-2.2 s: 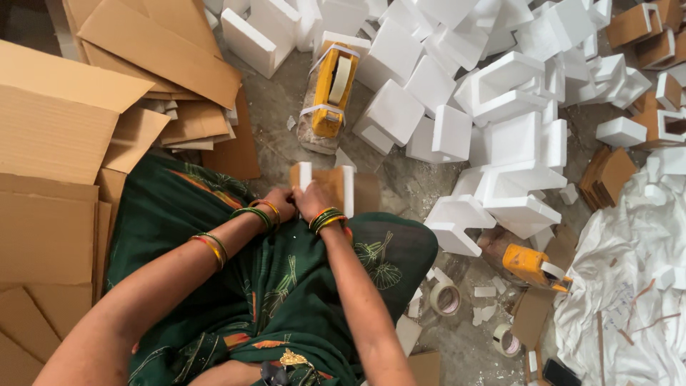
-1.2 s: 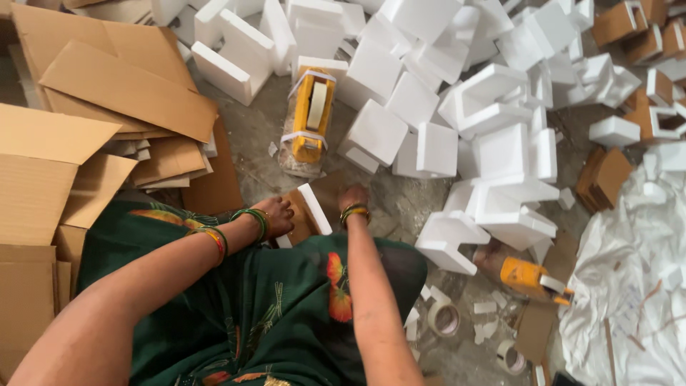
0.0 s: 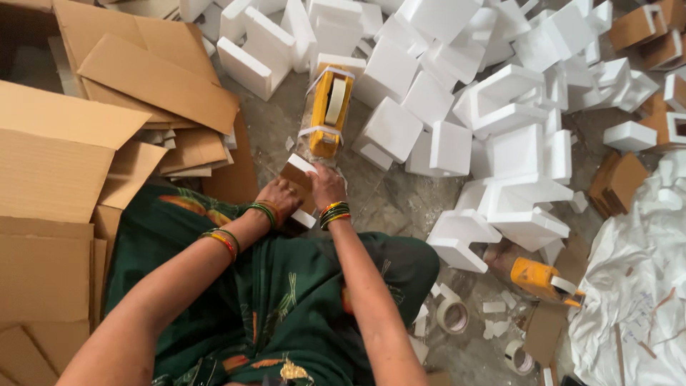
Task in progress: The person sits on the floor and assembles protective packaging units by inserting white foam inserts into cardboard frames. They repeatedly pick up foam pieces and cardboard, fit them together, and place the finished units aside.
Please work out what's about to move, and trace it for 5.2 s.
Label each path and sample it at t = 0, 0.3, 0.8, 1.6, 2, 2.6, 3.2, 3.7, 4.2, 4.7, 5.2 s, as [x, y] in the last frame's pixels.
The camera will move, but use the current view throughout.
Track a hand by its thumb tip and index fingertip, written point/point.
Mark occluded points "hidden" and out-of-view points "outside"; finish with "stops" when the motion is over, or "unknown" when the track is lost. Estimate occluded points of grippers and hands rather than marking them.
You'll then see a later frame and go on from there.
white U-shaped foam insert with brown cardboard cover: [300, 192] [297, 188] [301, 182] [303, 191] [302, 195] [303, 198] [305, 199] [299, 199] [305, 209] [305, 199] [312, 194]
left hand: [283, 214]/[292, 201] [295, 213]/[298, 199] [301, 211]/[298, 158] [296, 173]/[304, 154] [298, 176]/[311, 160] [295, 178]/[313, 165] [310, 188]/[306, 164] [309, 186]/[305, 168] [311, 196]/[306, 175] [309, 188]/[301, 167] [300, 173]/[308, 156]
right hand: [307, 170]/[313, 162] [302, 175]/[309, 161] [302, 170]/[309, 156] [315, 175]/[314, 158] [315, 177]/[325, 152] [327, 170]/[326, 168] [314, 190]/[316, 194] [319, 183]/[319, 165] [312, 171]/[308, 176] [320, 192]/[320, 172] [343, 190]/[344, 183]

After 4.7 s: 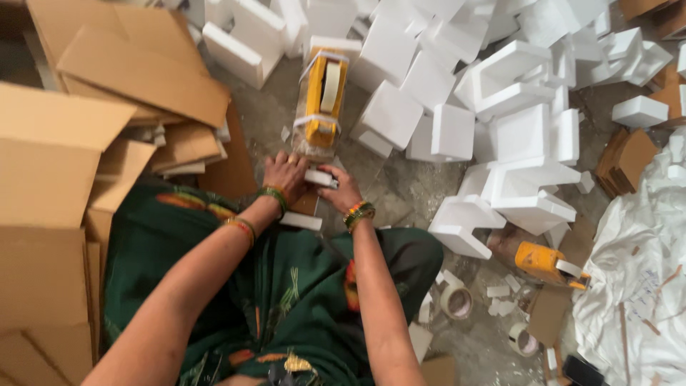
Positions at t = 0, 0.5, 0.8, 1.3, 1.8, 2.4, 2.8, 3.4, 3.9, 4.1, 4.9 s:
white U-shaped foam insert with brown cardboard cover: [307, 199] [314, 194] [312, 193] [311, 191] [310, 194] [308, 191] [307, 197] [314, 209] [337, 199] [341, 182] [315, 187]
left hand: [311, 188]/[303, 168] [302, 172]/[310, 156] [302, 171]/[308, 156] [300, 169]/[306, 154] [299, 170]/[306, 155] [304, 178]/[306, 156] [301, 177]/[306, 161] [307, 190]/[312, 170] [327, 181]/[303, 170] [316, 182]/[315, 140] [308, 152]/[311, 140]
right hand: [322, 192]/[322, 172] [345, 190]/[346, 183] [355, 126]/[355, 128] [343, 138]/[341, 135] [335, 136]/[337, 132] [306, 179]/[306, 183] [321, 146]/[326, 146] [317, 150]/[322, 162] [345, 181]/[359, 172] [357, 170]/[376, 162] [326, 181]/[339, 161]

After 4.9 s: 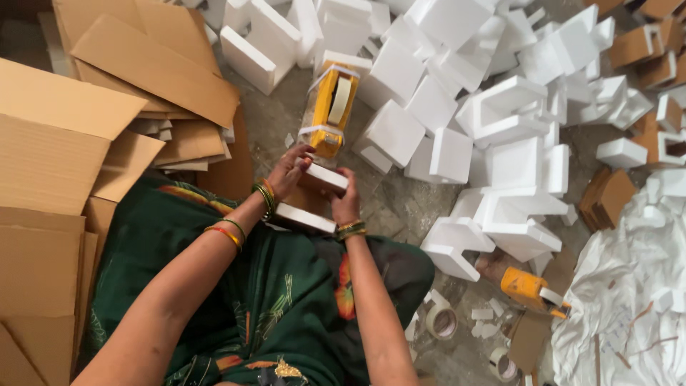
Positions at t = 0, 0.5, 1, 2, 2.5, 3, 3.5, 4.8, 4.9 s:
white U-shaped foam insert with brown cardboard cover: [312, 197] [306, 205] [309, 206] [308, 201] [304, 209] [314, 208] [314, 201] [309, 199] [311, 196]
left hand: [308, 163]/[311, 151] [309, 186]/[315, 167] [307, 188]/[318, 175] [324, 193]/[316, 170] [319, 196]/[312, 169] [326, 200]/[317, 173] [300, 181]/[312, 167] [301, 180]/[309, 164] [299, 176]/[308, 160]
right hand: [323, 192]/[337, 173] [328, 192]/[331, 173] [333, 130]/[335, 135] [329, 192]/[331, 190] [317, 168]/[318, 179] [330, 199]/[328, 179] [340, 204]/[345, 178] [330, 147]/[326, 145] [300, 191]/[301, 183]

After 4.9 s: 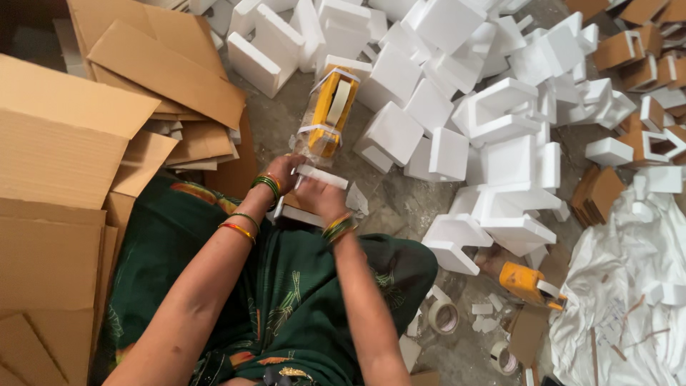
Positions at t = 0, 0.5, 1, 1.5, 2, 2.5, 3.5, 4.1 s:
white U-shaped foam insert with brown cardboard cover: [311, 196] [311, 196] [310, 205] [306, 210] [332, 206] [312, 185] stops
left hand: [299, 177]/[307, 161] [301, 185]/[305, 164] [301, 185]/[303, 170] [301, 195]/[308, 171] [311, 179]/[290, 153] [297, 183]/[276, 142] [302, 183]/[285, 151] [300, 170]/[283, 151]
right hand: [300, 191]/[301, 184] [299, 189]/[298, 193] [311, 159]/[315, 163] [311, 163]/[317, 168] [347, 189]/[360, 186] [343, 138]/[348, 147] [327, 122]/[330, 128] [300, 213]/[304, 207]

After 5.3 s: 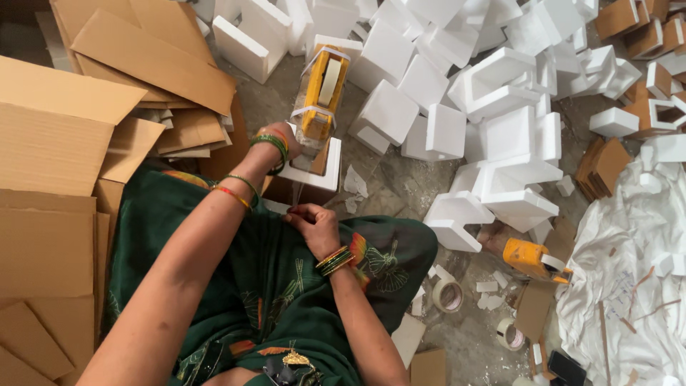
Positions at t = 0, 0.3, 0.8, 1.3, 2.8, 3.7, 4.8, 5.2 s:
white U-shaped foam insert with brown cardboard cover: [304, 172] [305, 169] [296, 179] [297, 184] [302, 175] [315, 176] [310, 184] [305, 177]
left hand: [296, 145]/[287, 145] [289, 141]/[283, 148] [287, 155]/[276, 147] [292, 152]/[280, 147] [312, 146]/[279, 155] [320, 159]/[307, 156] [303, 203]/[303, 180] [297, 207]/[303, 185]
right hand: [288, 217]/[290, 213] [296, 211]/[295, 208] [288, 218]/[288, 215] [285, 221]/[289, 220] [292, 219]/[293, 215] [320, 201]/[316, 203] [324, 227]/[322, 216] [331, 164]/[334, 156]

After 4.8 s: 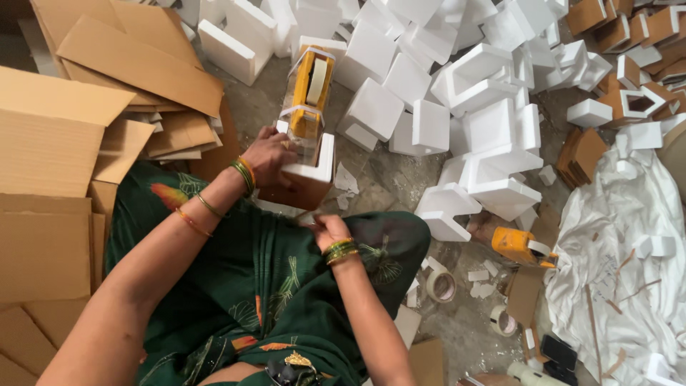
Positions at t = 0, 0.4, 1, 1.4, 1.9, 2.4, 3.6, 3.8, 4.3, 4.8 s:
white U-shaped foam insert with brown cardboard cover: [299, 168] [293, 163] [300, 161] [293, 175] [301, 166] [298, 175] [301, 165] [299, 166] [312, 174] [306, 177]
left hand: [293, 188]/[292, 165] [287, 193]/[292, 171] [291, 190]/[297, 174] [296, 151]/[276, 137] [282, 155]/[275, 129] [279, 172]/[275, 132] [302, 173]/[273, 145] [296, 169]/[265, 141] [297, 192]/[287, 141] [290, 201]/[280, 145]
right hand: [315, 213]/[313, 202] [319, 148]/[321, 141] [304, 147]/[310, 152] [299, 160]/[307, 159] [311, 125]/[308, 132] [307, 149]/[304, 150] [304, 139]/[306, 140] [303, 137]/[304, 136] [310, 140]/[316, 141] [309, 121]/[307, 129]

